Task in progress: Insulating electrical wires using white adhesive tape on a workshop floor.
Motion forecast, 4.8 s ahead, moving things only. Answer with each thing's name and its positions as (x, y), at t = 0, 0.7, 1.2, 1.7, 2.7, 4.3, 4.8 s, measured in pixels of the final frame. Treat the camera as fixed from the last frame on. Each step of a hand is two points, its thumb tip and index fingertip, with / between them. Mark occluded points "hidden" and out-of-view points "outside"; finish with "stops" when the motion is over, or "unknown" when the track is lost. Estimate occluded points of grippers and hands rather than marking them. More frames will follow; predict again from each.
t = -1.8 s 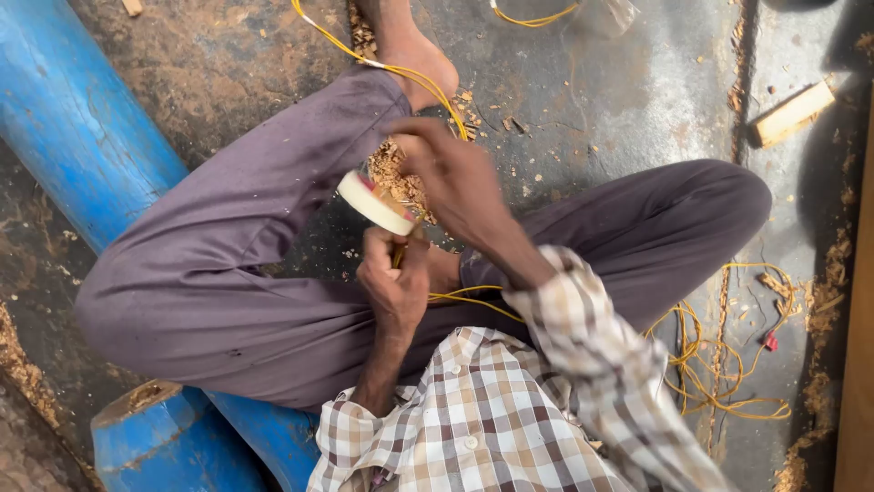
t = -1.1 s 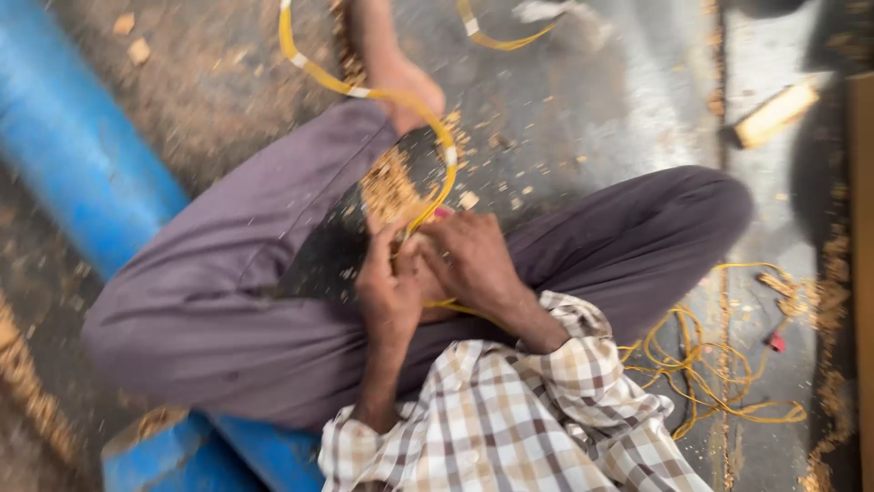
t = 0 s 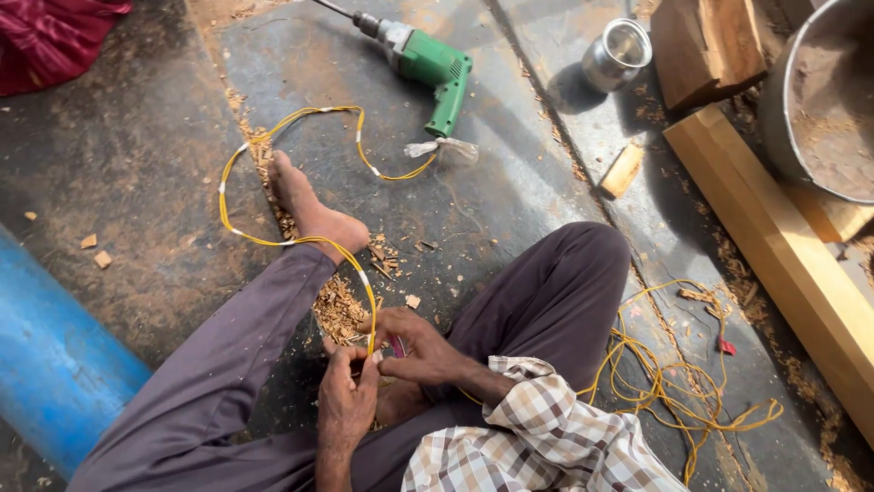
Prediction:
roll of white adhesive tape: (392, 346) (379, 356) (369, 364) (439, 387) (488, 455) hidden (346, 390)
long yellow electrical wire: (370, 351) (378, 345) (352, 332) (372, 337) (359, 353) (342, 286) (246, 340)
left hand: (376, 357)/(367, 355) (380, 356)/(374, 352) (351, 333)/(353, 331) (374, 341)/(375, 321) (75, 243)/(138, 245) (161, 191)/(183, 199) (63, 281)/(110, 271)
right hand: (383, 369)/(377, 347) (387, 363)/(392, 352) (380, 384)/(384, 373) (433, 349)/(430, 349) (446, 415)/(450, 439) unknown

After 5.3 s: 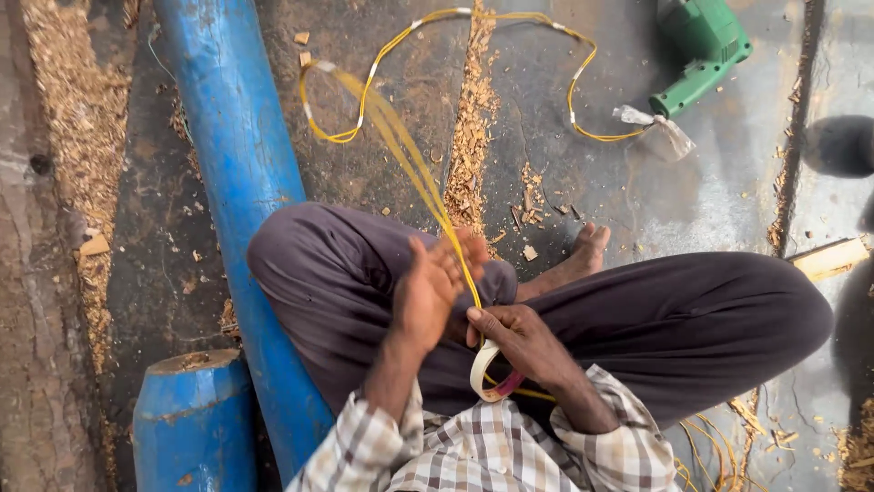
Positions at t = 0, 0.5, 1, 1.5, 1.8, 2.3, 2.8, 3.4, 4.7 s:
roll of white adhesive tape: (497, 370) (529, 355) (524, 343) (508, 317) (506, 333) (502, 351) (494, 328) (485, 324) (490, 329)
long yellow electrical wire: (475, 301) (458, 293) (483, 319) (473, 313) (465, 310) (467, 319) (484, 312) (481, 315) (465, 304)
left hand: (406, 241)/(462, 233) (456, 290)/(470, 302) (509, 330)/(503, 325) (494, 316)/(488, 318) (486, 309)/(480, 310) (489, 328)/(487, 327) (475, 306)/(489, 323) (477, 316)/(474, 310) (463, 305)/(459, 299)
right hand: (472, 314)/(477, 348) (555, 262)/(474, 282) (528, 262)/(482, 268) (495, 348)/(509, 316) (500, 332)/(500, 305) (499, 338)/(490, 334) (496, 308)/(489, 307) (498, 310)/(487, 305) (511, 348)/(510, 319)

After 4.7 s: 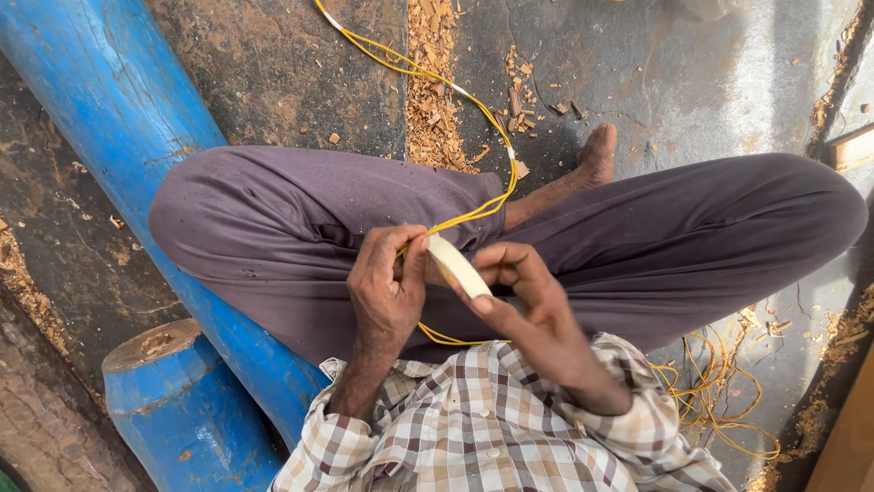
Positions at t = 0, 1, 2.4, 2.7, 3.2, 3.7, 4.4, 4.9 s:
roll of white adhesive tape: (457, 271) (433, 209) (426, 218) (454, 236) (432, 203) (435, 202) (449, 234) (446, 256)
long yellow electrical wire: (426, 235) (426, 215) (406, 214) (404, 220) (417, 229) (420, 203) (443, 211) (443, 198)
left hand: (423, 239)/(419, 230) (419, 222)/(409, 217) (414, 212)/(406, 203) (410, 212)/(400, 207) (438, 226)/(430, 212) (434, 212)/(418, 180) (440, 223)/(431, 218) (432, 205)/(431, 209)
right hand: (483, 296)/(483, 254) (440, 262)/(461, 216) (428, 261)/(438, 237) (494, 232)/(469, 193) (397, 113)/(416, 118) (438, 235)/(444, 216) (449, 232)/(442, 214) (448, 225)/(453, 211)

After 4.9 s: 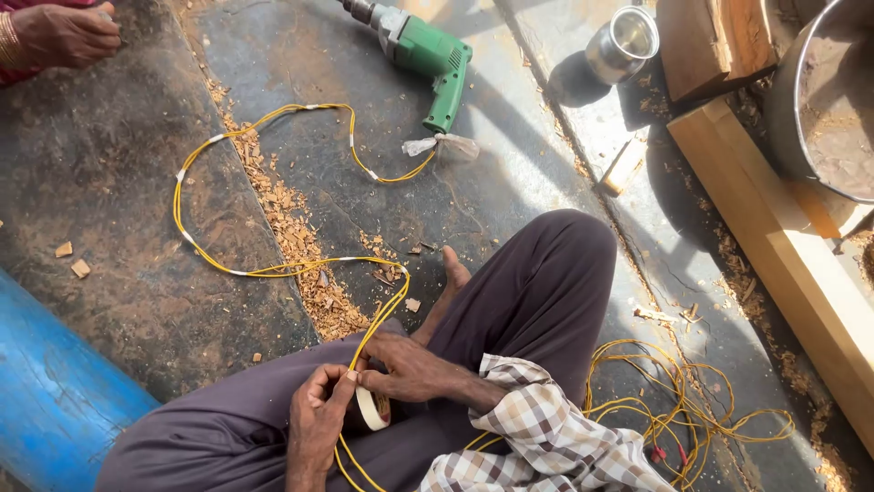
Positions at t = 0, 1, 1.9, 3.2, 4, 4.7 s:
roll of white adhesive tape: (371, 406) (423, 379) (414, 400) hidden (348, 329) (388, 366)
long yellow electrical wire: (354, 364) (365, 351) (328, 308) (290, 336) (269, 277) (266, 295)
left hand: (351, 373)/(354, 377) (366, 359)/(371, 360) (324, 298)/(341, 294) outside/(17, 247) (70, 211)/(96, 201) (53, 230)/(81, 217)
right hand: (359, 380)/(364, 369) (423, 336)/(416, 345) (361, 381)/(362, 388) (579, 407)/(602, 413) (282, 326)/(289, 299) (327, 345)/(336, 362)

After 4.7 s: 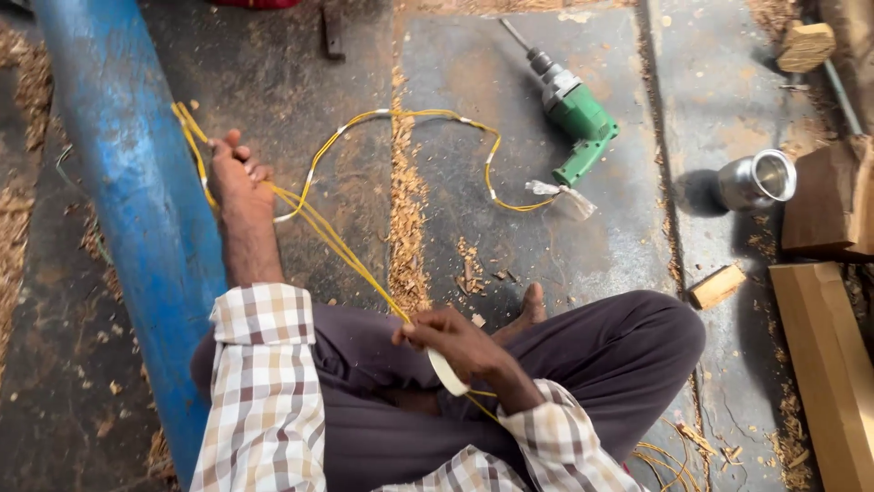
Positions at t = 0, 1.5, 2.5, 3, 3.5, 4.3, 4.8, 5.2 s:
roll of white adhesive tape: (448, 370) (451, 329) (454, 335) (449, 327) (453, 334) (434, 319) (433, 335) (432, 353)
long yellow electrical wire: (355, 264) (405, 325) (388, 306) (409, 318) (406, 319) (397, 310) (400, 311) (401, 321)
left hand: (208, 138)/(232, 137) (398, 327)/(417, 335) (383, 294)/(399, 299) (424, 313)/(426, 315) (430, 320)/(422, 320) (413, 311)/(408, 318) (414, 315)/(419, 315) (417, 325)/(418, 328)
right hand: (406, 328)/(399, 347) (425, 276)/(407, 299) (416, 289)/(420, 320) (453, 275)/(418, 261) (424, 291)/(419, 255) (435, 316)/(423, 298) (434, 312)/(418, 314) (429, 328)/(423, 327)

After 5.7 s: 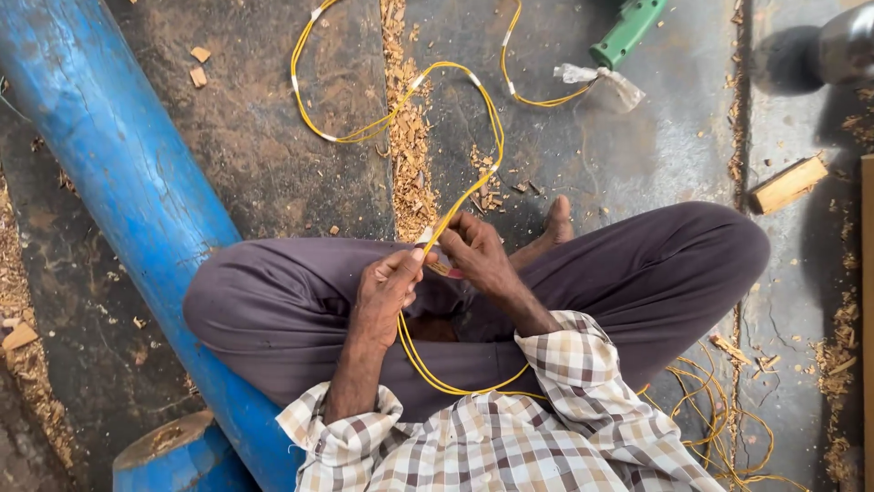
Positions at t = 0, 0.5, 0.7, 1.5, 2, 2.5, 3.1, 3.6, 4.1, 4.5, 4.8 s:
roll of white adhesive tape: (444, 258) (435, 253) (433, 252) (435, 265) (432, 263) (430, 265) (433, 267) (444, 247) (404, 206) (398, 224) (418, 236)
long yellow electrical wire: (425, 249) (424, 248) (425, 245) (419, 247) (419, 248) (415, 248) (407, 243) (405, 231) (396, 238) (381, 240) (389, 228)
left hand: (418, 255)/(434, 262) (420, 256)/(423, 249) (420, 254)/(423, 250) (421, 254)/(416, 242) (418, 250)/(409, 240) (414, 251)/(408, 242) (404, 249)/(401, 240) (406, 230)/(403, 224) (424, 240)/(414, 232) (400, 231)/(390, 226) (394, 228)/(390, 218)
right hand: (441, 231)/(437, 232) (444, 229)/(435, 231) (441, 230)/(426, 229) (435, 237)/(423, 240) (432, 240)/(419, 235) (430, 243)/(416, 241) (437, 258)/(442, 225) (443, 265)/(446, 223) (377, 187)/(374, 174) (413, 188)/(426, 174) (420, 259)/(426, 230)

